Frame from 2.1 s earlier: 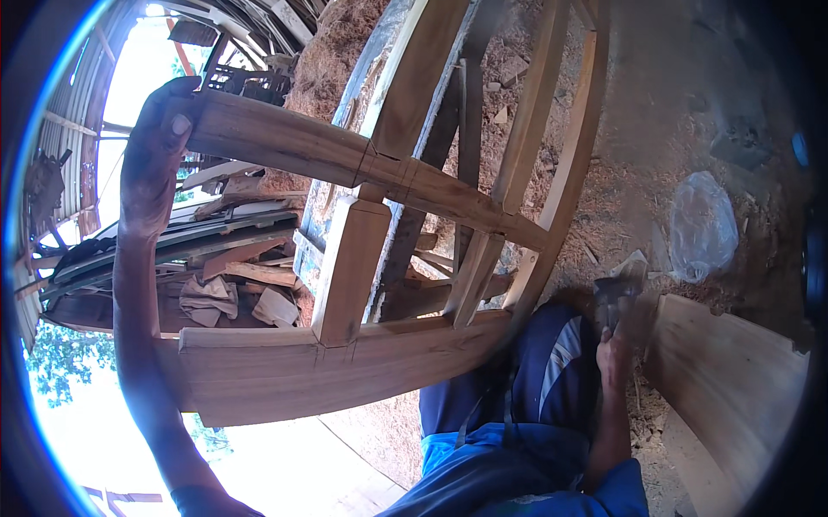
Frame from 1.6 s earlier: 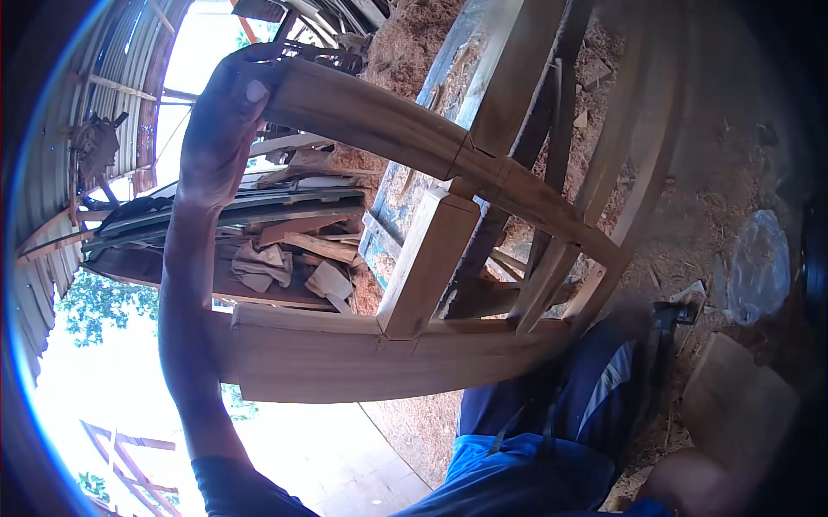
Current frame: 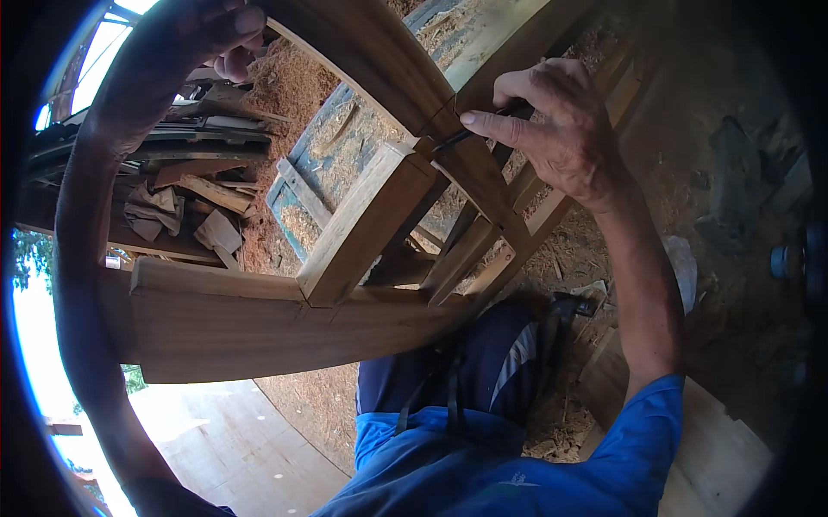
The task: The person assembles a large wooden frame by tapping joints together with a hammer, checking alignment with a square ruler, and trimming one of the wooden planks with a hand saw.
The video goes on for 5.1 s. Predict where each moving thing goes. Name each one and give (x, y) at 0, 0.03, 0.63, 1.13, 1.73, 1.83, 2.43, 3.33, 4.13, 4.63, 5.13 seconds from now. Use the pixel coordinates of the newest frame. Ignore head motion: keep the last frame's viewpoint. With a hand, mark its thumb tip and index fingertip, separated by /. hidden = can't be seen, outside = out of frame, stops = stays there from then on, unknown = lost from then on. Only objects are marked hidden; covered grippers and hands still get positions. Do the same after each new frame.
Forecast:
large wooden frame: (395, 207) (394, 207) (396, 204) (388, 207) (397, 191) (399, 189) (375, 188) (397, 180) (390, 201) (391, 205) (420, 186)
dark pencil: (468, 131) (464, 131) (463, 130) (468, 167) (430, 193) (430, 187) (414, 196) (566, 162) hidden hidden hidden
left hand: (245, 21)/outside (244, 22)/outside (241, 39)/(262, 11) (238, 42)/(258, 12) (276, 10)/outside (275, 6)/outside (262, 15)/outside (48, 327)/(66, 246) (199, 340)/(196, 303) (125, 307)/(111, 278) (149, 327)/(136, 329)
right hand: (504, 122)/(471, 123) (500, 124)/(466, 126) (462, 145)/(446, 143) (458, 188)/(466, 175) (452, 148)/(449, 149) (449, 151)/(447, 152) (437, 149)/(447, 154) (557, 167)/(556, 155) (564, 355)/(585, 344) (439, 236)/(506, 180) outside

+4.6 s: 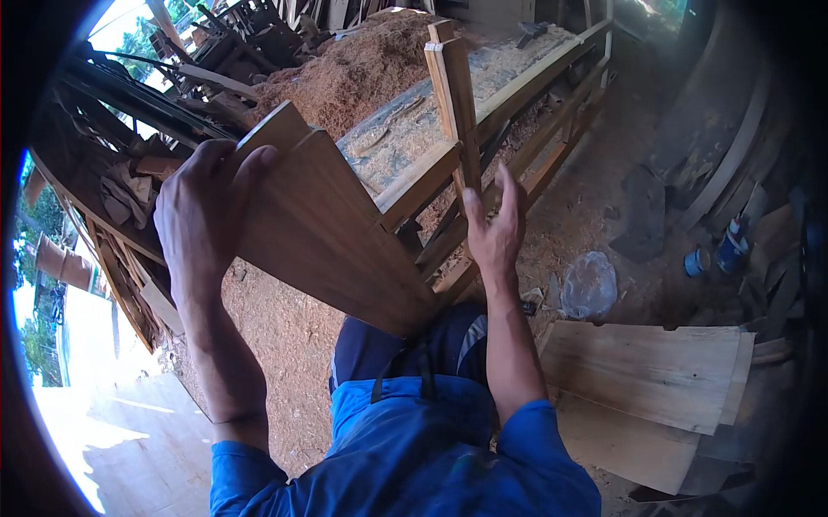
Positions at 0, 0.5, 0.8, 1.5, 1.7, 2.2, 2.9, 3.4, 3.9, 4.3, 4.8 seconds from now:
large wooden frame: (420, 187) (421, 193) (414, 197) (511, 185) (495, 193) (458, 221) (463, 222) (456, 216) (456, 205) (460, 201) (461, 189)
claw hammer: (529, 309) (529, 309) (529, 309) (529, 309) (529, 309) (529, 309) (529, 309) (529, 309) (529, 309) (518, 336) (403, 411)
left hand: (265, 151)/(225, 140) (276, 179)/(232, 190) (267, 175)/(223, 192) (310, 279)/(299, 244) (308, 284)/(297, 249) (325, 253)/(292, 242) (269, 435)/(192, 317) (303, 311)/(272, 269) (254, 296)/(230, 234) (274, 219)/(279, 178) (300, 184)/(313, 116)
right hand: (468, 190)/(502, 165) (430, 40)/(433, 33) (447, 74)/(502, 52) (490, 181)/(474, 186) (490, 177)/(473, 175) (489, 186)/(472, 190) (602, 82)/(561, 67) (536, 38)/(499, 59) (547, 218)/(558, 206) (509, 345)/(515, 350) (442, 425)/(431, 399)

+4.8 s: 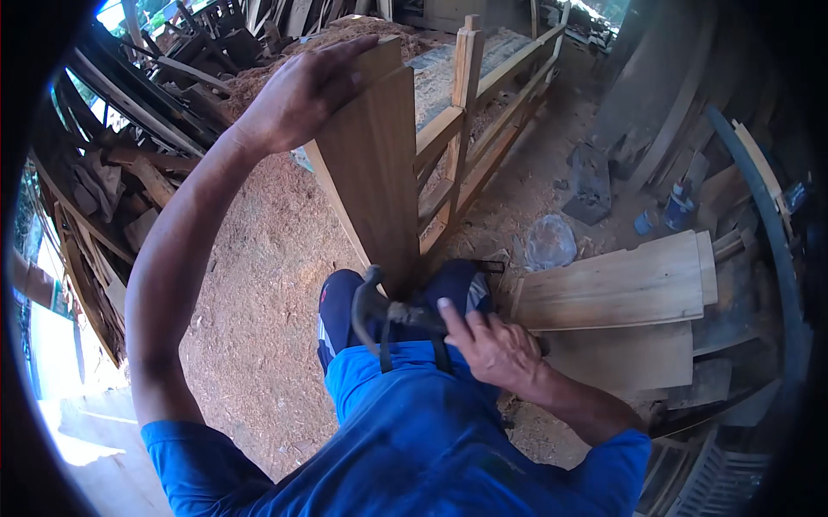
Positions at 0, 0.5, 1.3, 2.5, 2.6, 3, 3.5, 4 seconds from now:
large wooden frame: (437, 142) (428, 148) (428, 139) (439, 139) (444, 133) (451, 130) (455, 130) (458, 125)
claw hammer: (420, 318) (293, 344) (300, 298) (305, 327) (301, 342) (324, 321) (391, 230) (342, 294)
left hand: (360, 77)/(371, 39) (356, 86)/(382, 42) (349, 69)/(371, 33) (368, 71)/(399, 36) (369, 71)/(403, 34) (375, 61)/(405, 33) (391, 53)/(417, 29) (382, 59)/(411, 32)
right hand: (456, 337)/(444, 305) (352, 329)/(301, 300) (379, 290)/(342, 246) (365, 327)/(341, 297) (375, 320)/(347, 298) (406, 287)/(388, 270) (447, 244)/(446, 215) (390, 296)/(387, 279)

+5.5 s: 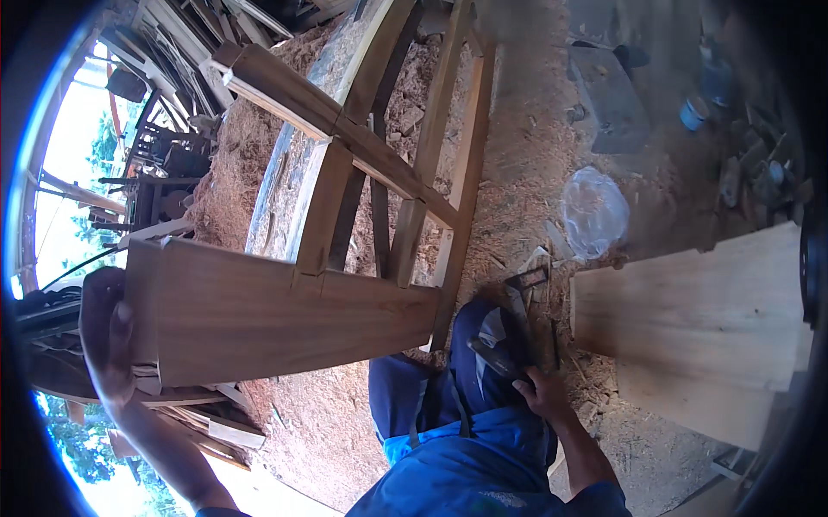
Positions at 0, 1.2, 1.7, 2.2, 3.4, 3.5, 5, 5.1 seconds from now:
large wooden frame: (323, 207) (324, 107) (318, 95) (314, 98) (322, 101) (326, 109) (320, 105) (318, 103)
claw hammer: (515, 375) (389, 84) (402, 44) (385, 76) (531, 201) (538, 232) (554, 279) (550, 277)
left hand: (114, 297)/(114, 270) (237, 74)/(241, 67) (235, 80)/(236, 79) (222, 93)/(225, 89) (206, 100)/(203, 102) (214, 97)/(205, 104) (212, 106)/(208, 99) (215, 106)/(212, 97)
right hand: (514, 384)/(524, 373) (405, 75)/(414, 94) (399, 63)/(420, 84) (393, 78)/(406, 89) (516, 203)/(521, 208) (526, 237)/(530, 243) (551, 270)/(554, 273) (549, 267)/(551, 270)

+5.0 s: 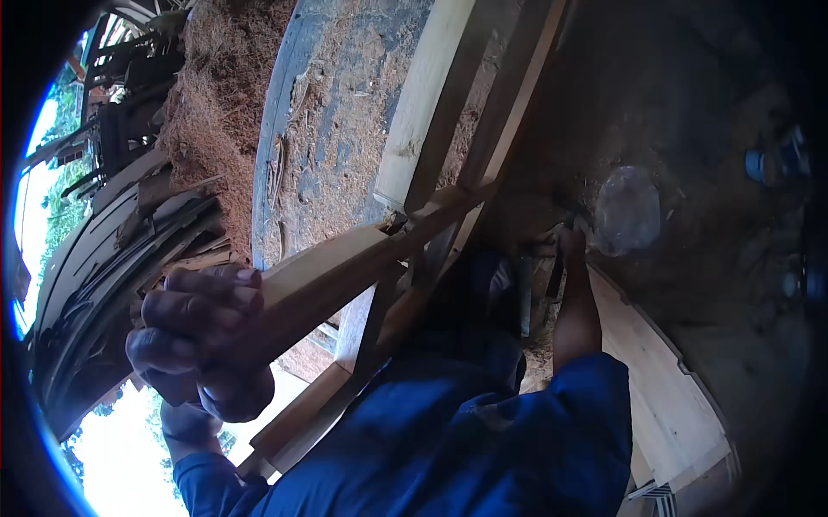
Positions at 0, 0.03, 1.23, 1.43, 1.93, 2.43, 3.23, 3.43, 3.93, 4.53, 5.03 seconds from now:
large wooden frame: (382, 265) (382, 276) (367, 361) (373, 343) (373, 416) (380, 439) (395, 463) (396, 466) (412, 454) (407, 353) (423, 421)
claw hammer: (564, 239) (562, 237) (543, 321) (547, 334) (551, 345) (410, 450) (390, 445) (395, 455) (537, 246) (509, 220) (510, 211)
left hand: (218, 392)/(181, 352) (223, 391)/(184, 348) (343, 399)/(299, 363) (347, 373)/(330, 354) (301, 425)/(246, 400) (256, 456)/(227, 450) (277, 470)/(255, 467) (281, 471)/(261, 467) (272, 486)/(259, 472) (262, 488)/(246, 465) (272, 489)/(257, 475)
right hand: (564, 230)/(566, 232) (563, 227)/(565, 229) (534, 327)/(544, 315) (534, 340)/(544, 333) (548, 347)/(554, 344) (438, 450)/(418, 453) (414, 448)/(384, 445) (419, 452)/(392, 452) (538, 250)/(527, 251) (508, 219)/(498, 222) (511, 212)/(500, 214)

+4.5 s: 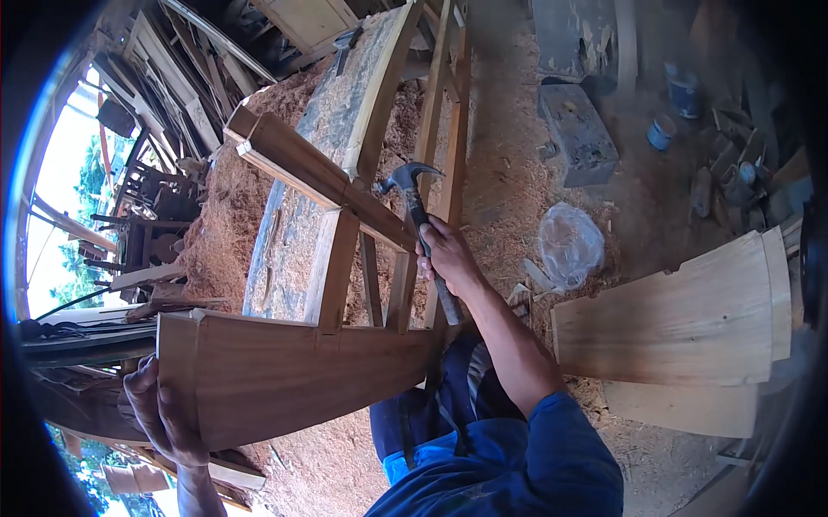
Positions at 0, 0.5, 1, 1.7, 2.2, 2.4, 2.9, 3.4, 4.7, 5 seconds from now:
large wooden frame: (334, 265) (330, 268) (336, 263) (309, 330) (305, 343) (303, 346) (293, 359) (314, 328) (331, 306) (331, 312)
claw hammer: (423, 226) (416, 212) (438, 224) (571, 423) hidden hidden hidden hidden hidden hidden
hand saw: (496, 403) (496, 403) (496, 403) (496, 403) (496, 403) (496, 403) (496, 403) (496, 403) (523, 400) (550, 447)
left hand: (159, 392)/(162, 363) (168, 375)/(166, 347) (176, 378)/(173, 348) (175, 327)/(172, 302) (171, 325)/(167, 295) (170, 321)/(168, 290) (170, 325)/(168, 294) (164, 330)/(164, 298) (159, 341)/(157, 308) (165, 335)/(165, 302)
right hand: (421, 225)/(417, 231) (416, 211)/(411, 217) (437, 229)/(433, 226) (567, 440)/(578, 424) (559, 414)/(567, 401) (559, 412)/(567, 399) (561, 423)/(570, 410) (556, 406)/(564, 392) (530, 375)/(536, 360) (555, 406)/(560, 390)

